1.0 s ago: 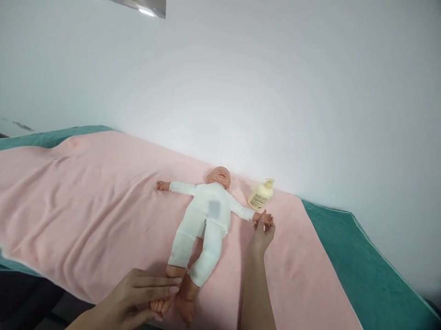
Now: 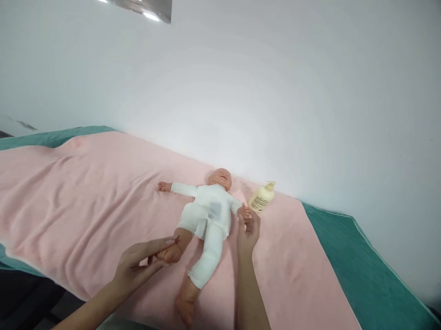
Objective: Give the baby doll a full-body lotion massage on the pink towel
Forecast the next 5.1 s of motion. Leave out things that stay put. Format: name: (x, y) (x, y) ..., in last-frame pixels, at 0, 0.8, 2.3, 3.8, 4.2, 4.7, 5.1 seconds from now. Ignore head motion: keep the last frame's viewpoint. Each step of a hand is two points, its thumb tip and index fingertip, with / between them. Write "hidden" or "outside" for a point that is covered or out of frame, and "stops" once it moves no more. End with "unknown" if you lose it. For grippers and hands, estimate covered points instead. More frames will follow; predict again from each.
left hand: (165, 257)/(170, 240) (180, 257)/(186, 242) (198, 219)/(198, 208) (185, 239)/(187, 225) (198, 217)/(199, 207) (170, 285)/(179, 274) (155, 308)/(168, 294)
right hand: (243, 215)/(248, 208) (253, 215)/(259, 211) (223, 219)/(217, 210) (231, 217)/(231, 208) (225, 219)/(220, 210) (264, 218)/(264, 220) (267, 219)/(263, 224)

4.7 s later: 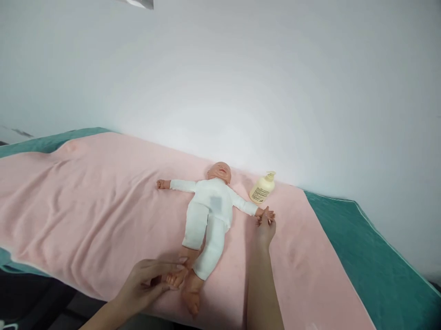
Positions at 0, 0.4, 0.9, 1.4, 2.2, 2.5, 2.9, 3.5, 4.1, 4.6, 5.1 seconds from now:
left hand: (174, 278)/(182, 268) (162, 300)/(173, 287) (179, 238)/(182, 224) (195, 223)/(197, 211) (164, 302)/(175, 287) (168, 294)/(178, 278) (198, 226)/(199, 214) (189, 255)/(193, 239) (165, 303)/(179, 287) (192, 235)/(195, 221) (187, 242)/(190, 227)
right hand: (266, 208)/(266, 211) (268, 210)/(265, 214) (240, 208)/(244, 200) (229, 210)/(228, 201) (268, 209)/(265, 214) (267, 208)/(267, 210) (227, 213)/(223, 204) (252, 206)/(258, 201) (268, 208)/(266, 212) (223, 211)/(220, 203) (247, 203)/(253, 198)

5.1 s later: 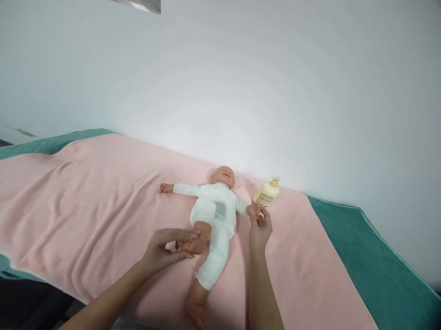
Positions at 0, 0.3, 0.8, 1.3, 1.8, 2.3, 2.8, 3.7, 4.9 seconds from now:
left hand: (192, 252)/(195, 236) (167, 307)/(176, 282) (144, 291)/(157, 275) (172, 183)/(172, 183) (174, 174)/(173, 174) (209, 196)/(208, 189) (196, 180)/(195, 176) (179, 175)/(179, 176) (183, 177)/(179, 175)
right hand: (252, 210)/(257, 204) (273, 217)/(273, 219) (250, 275)/(254, 262) outside/(201, 301) (204, 311)/(209, 293) (234, 248)/(235, 225) (230, 262)/(232, 238) (206, 312)/(203, 297) (219, 294)/(222, 270)

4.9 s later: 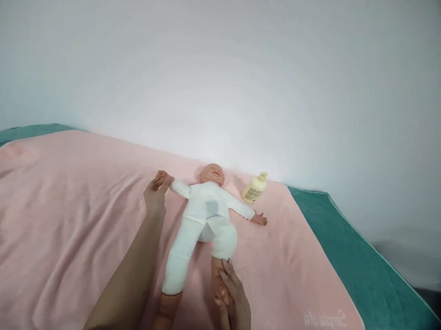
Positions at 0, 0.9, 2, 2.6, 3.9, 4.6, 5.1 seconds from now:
left hand: (170, 179)/(165, 177) (198, 194)/(197, 184) (154, 183)/(156, 184) (170, 178)/(164, 174) (153, 180)/(156, 182) (193, 185)/(192, 181) (201, 192)/(201, 186)
right hand: (220, 295)/(222, 272) (228, 260)/(229, 240) (212, 320)/(211, 301) (232, 266)/(231, 246) (210, 316)/(210, 293) (233, 258)/(236, 242) (231, 238)/(234, 220)

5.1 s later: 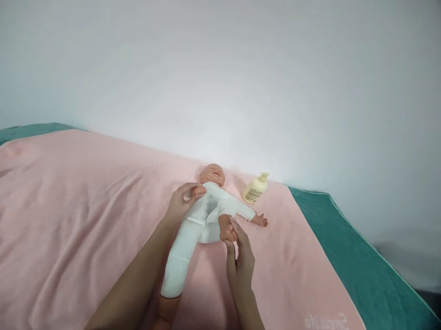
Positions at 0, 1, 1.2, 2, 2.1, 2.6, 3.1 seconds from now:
left hand: (200, 192)/(201, 187) (160, 179)/(160, 177) (172, 179)/(171, 176) (185, 182)/(184, 176) (167, 175)/(166, 172) (149, 184)/(153, 187) (184, 182)/(178, 176)
right hand: (231, 240)/(234, 222) (218, 317)/(213, 300) (226, 290)/(224, 275) (229, 261)/(232, 240) (227, 284)/(227, 265) outside/(212, 308) (229, 278)/(233, 260)

